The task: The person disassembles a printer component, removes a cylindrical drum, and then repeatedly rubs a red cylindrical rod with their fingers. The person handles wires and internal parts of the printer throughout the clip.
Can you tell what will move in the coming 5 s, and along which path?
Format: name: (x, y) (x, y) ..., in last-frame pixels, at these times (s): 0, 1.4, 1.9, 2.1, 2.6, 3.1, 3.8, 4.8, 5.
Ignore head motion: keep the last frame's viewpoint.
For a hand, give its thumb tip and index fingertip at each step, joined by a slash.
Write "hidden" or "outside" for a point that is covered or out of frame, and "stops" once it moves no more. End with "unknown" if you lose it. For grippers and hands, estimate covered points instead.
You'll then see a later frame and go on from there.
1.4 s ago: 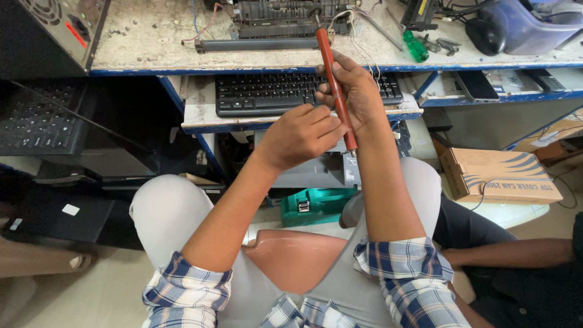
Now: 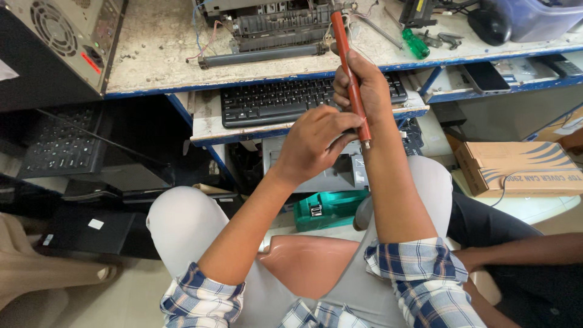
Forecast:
red cylindrical roller: (351, 77) (361, 72) (368, 62) (367, 55) (349, 49) (344, 49) (349, 46) stops
left hand: (354, 138)/(358, 120) (352, 154)/(345, 150) (350, 127)/(348, 138) (351, 130)/(352, 130) (334, 113)/(336, 116) (332, 109)/(331, 109) (309, 100)/(308, 104) (315, 99)/(314, 101) (314, 101)/(313, 103)
right hand: (354, 52)/(335, 46) (371, 49)/(351, 43) (390, 39)/(357, 30) (385, 38)/(352, 29) (341, 54)/(337, 49) (332, 56)/(335, 46) (342, 52)/(335, 42) (352, 50)/(342, 44) (354, 50)/(345, 46)

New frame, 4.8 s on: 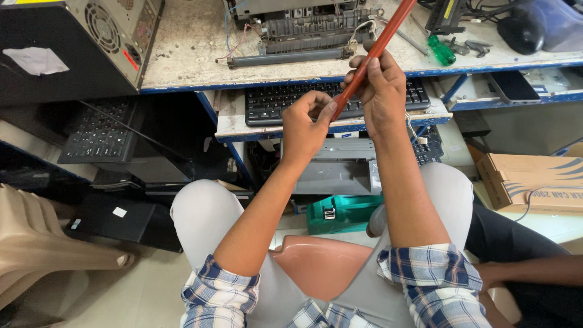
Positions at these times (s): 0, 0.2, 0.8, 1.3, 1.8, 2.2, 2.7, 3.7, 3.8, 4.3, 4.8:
red cylindrical roller: (373, 54) (374, 54) (409, 56) (439, 55) (381, 65) (379, 60) (379, 68) (363, 67) (364, 63) (329, 83) (319, 90)
small red sleeve scrap: hidden hidden (344, 109) (338, 103) hidden hidden hidden (303, 170) stops
left hand: (335, 103)/(333, 106) (333, 105)/(332, 108) (338, 112)/(338, 115) (324, 113)/(324, 102) (350, 112)/(348, 96) (355, 113)/(339, 123) (356, 116)/(335, 125) (334, 101)/(327, 84) (337, 102)/(329, 85) (333, 103)/(334, 96) (314, 102)/(317, 81)
right hand: (374, 56)/(364, 50) (376, 56)/(367, 53) (423, 55)/(414, 38) (451, 55)/(440, 41) (400, 57)/(388, 44) (394, 57)/(378, 43) (399, 58)/(381, 44) (378, 54)/(363, 53) (372, 56)/(359, 50) (331, 82)/(325, 78) (325, 88)/(324, 82)

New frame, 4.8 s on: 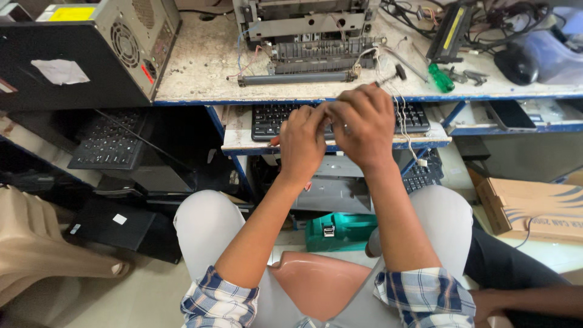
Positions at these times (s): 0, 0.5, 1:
red cylindrical roller: (330, 112) (319, 103) (320, 106)
left hand: (324, 122)/(328, 104) (317, 111)/(314, 96) (305, 112)/(301, 94)

